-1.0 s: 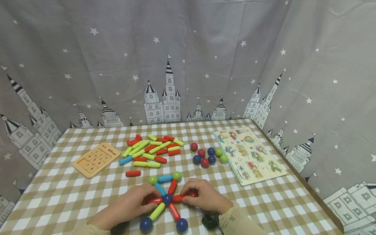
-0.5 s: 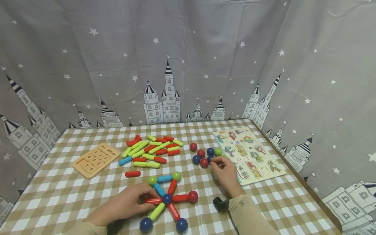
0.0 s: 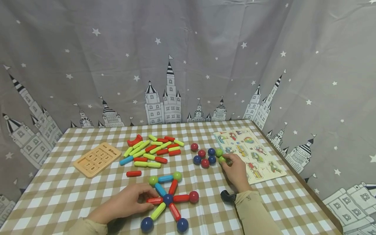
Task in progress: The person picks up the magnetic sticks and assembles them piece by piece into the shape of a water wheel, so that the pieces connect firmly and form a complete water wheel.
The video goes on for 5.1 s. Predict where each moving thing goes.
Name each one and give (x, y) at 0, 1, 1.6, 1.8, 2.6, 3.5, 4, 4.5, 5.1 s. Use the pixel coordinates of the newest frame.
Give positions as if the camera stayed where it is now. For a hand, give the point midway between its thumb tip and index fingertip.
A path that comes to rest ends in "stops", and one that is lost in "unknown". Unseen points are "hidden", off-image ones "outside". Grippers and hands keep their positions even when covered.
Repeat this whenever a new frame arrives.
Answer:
magnetic stick-and-ball wheel: (168, 199) (168, 199) (167, 199) (161, 196) (156, 205) (164, 193) (166, 186) (168, 190) (167, 192)
green magnetic ball: (222, 160) (218, 161) (218, 161) (218, 160) (218, 160) (218, 161) (218, 161) (199, 172) (195, 175)
red magnetic stick: (134, 174) (134, 174) (134, 174) (134, 174) (134, 174) (134, 174) (134, 174) (134, 174) (133, 200)
yellow-green magnetic stick: (141, 164) (141, 164) (141, 164) (141, 164) (141, 164) (141, 164) (134, 169) (128, 187) (131, 186)
yellow-green magnetic stick: (154, 164) (154, 164) (154, 164) (154, 164) (154, 164) (154, 164) (148, 168) (143, 180) (142, 181)
left hand: (151, 202) (161, 194) (163, 198) (156, 195) (150, 208) (155, 208) (162, 200) (169, 193) (134, 190)
right hand: (214, 158) (211, 161) (210, 160) (210, 160) (209, 160) (209, 160) (209, 160) (192, 169) (188, 174)

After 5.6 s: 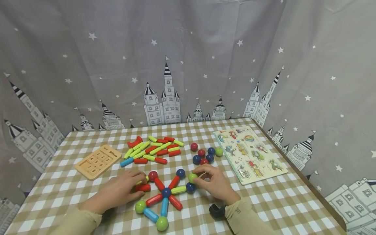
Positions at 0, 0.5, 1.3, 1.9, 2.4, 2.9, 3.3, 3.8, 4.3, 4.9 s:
green magnetic ball: (193, 178) (193, 178) (190, 183) (188, 187) (187, 199) (183, 207) (182, 208) (187, 207) stops
red magnetic stick: (143, 188) (146, 182) (140, 175) (135, 169) stops
yellow-green magnetic stick: (144, 180) (145, 179) (143, 177) (129, 166) stops
left hand: (139, 189) (145, 180) (140, 175) (159, 188) (170, 202) (171, 199) unknown
right hand: (185, 176) (185, 176) (182, 181) (180, 186) (177, 199) (176, 203) (181, 183) (180, 185) stops

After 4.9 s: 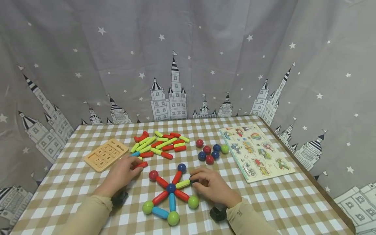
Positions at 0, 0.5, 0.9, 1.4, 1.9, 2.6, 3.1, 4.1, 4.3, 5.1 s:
red magnetic stick: (143, 165) (140, 159) (145, 183) (149, 188) (149, 195) stops
yellow-green magnetic stick: (123, 162) (121, 162) (120, 161) (120, 161) (120, 161) (122, 164) (124, 161) (159, 175) stops
left hand: (136, 166) (133, 162) (139, 184) (149, 173) (146, 180) (120, 165) (128, 162) (162, 167) (174, 164) (162, 169)
right hand: (184, 182) (184, 183) (184, 183) (184, 184) (184, 183) (180, 190) stops

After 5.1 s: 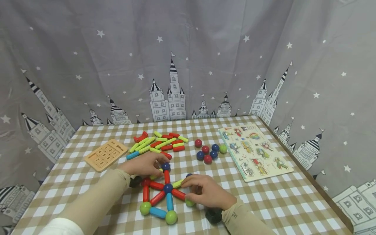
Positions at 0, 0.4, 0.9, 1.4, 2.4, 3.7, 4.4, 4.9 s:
magnetic stick-and-ball wheel: (168, 188) (165, 190) (161, 196) stops
green magnetic ball: (190, 201) (189, 199) (187, 194) stops
red magnetic stick: (146, 194) (143, 198) (140, 214) (140, 216) stops
yellow-green magnetic stick: (156, 175) (150, 179) (142, 186) (141, 189) stops
red magnetic stick: (179, 149) (179, 149) (179, 149) (179, 149) (173, 153) (158, 176) stops
left hand: (161, 168) (155, 169) (141, 181) (134, 200) (134, 200) (137, 192) stops
right hand: (176, 191) (177, 189) (179, 192) (184, 168) (169, 155) (160, 173) (164, 154) (159, 157)

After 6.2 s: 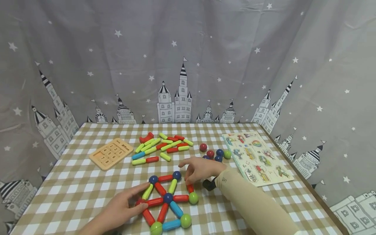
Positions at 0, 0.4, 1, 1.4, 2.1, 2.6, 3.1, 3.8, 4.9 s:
red magnetic stick: (190, 187) (189, 187) (185, 184) stops
yellow-green magnetic stick: (166, 157) (166, 157) (166, 157) (166, 157) (166, 157) (167, 157) (176, 164) (196, 203) (197, 204)
right hand: (177, 176) (185, 198) (180, 196) (179, 191) (162, 151) (161, 159) (171, 161) (188, 197) (184, 201)

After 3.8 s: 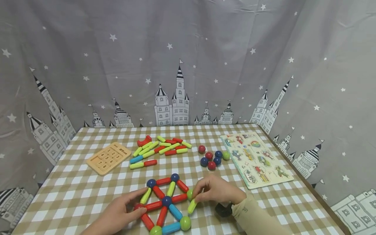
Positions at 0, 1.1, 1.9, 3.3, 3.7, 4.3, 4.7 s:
yellow-green magnetic stick: (192, 206) (190, 209) (190, 210) (190, 209) (188, 211) (188, 213) (188, 214)
left hand: (142, 198) (143, 197) (143, 197) (143, 197) (143, 197) (131, 172) (131, 165)
right hand: (186, 200) (183, 204) (182, 206) (182, 205) (182, 204) (185, 200) (185, 200)

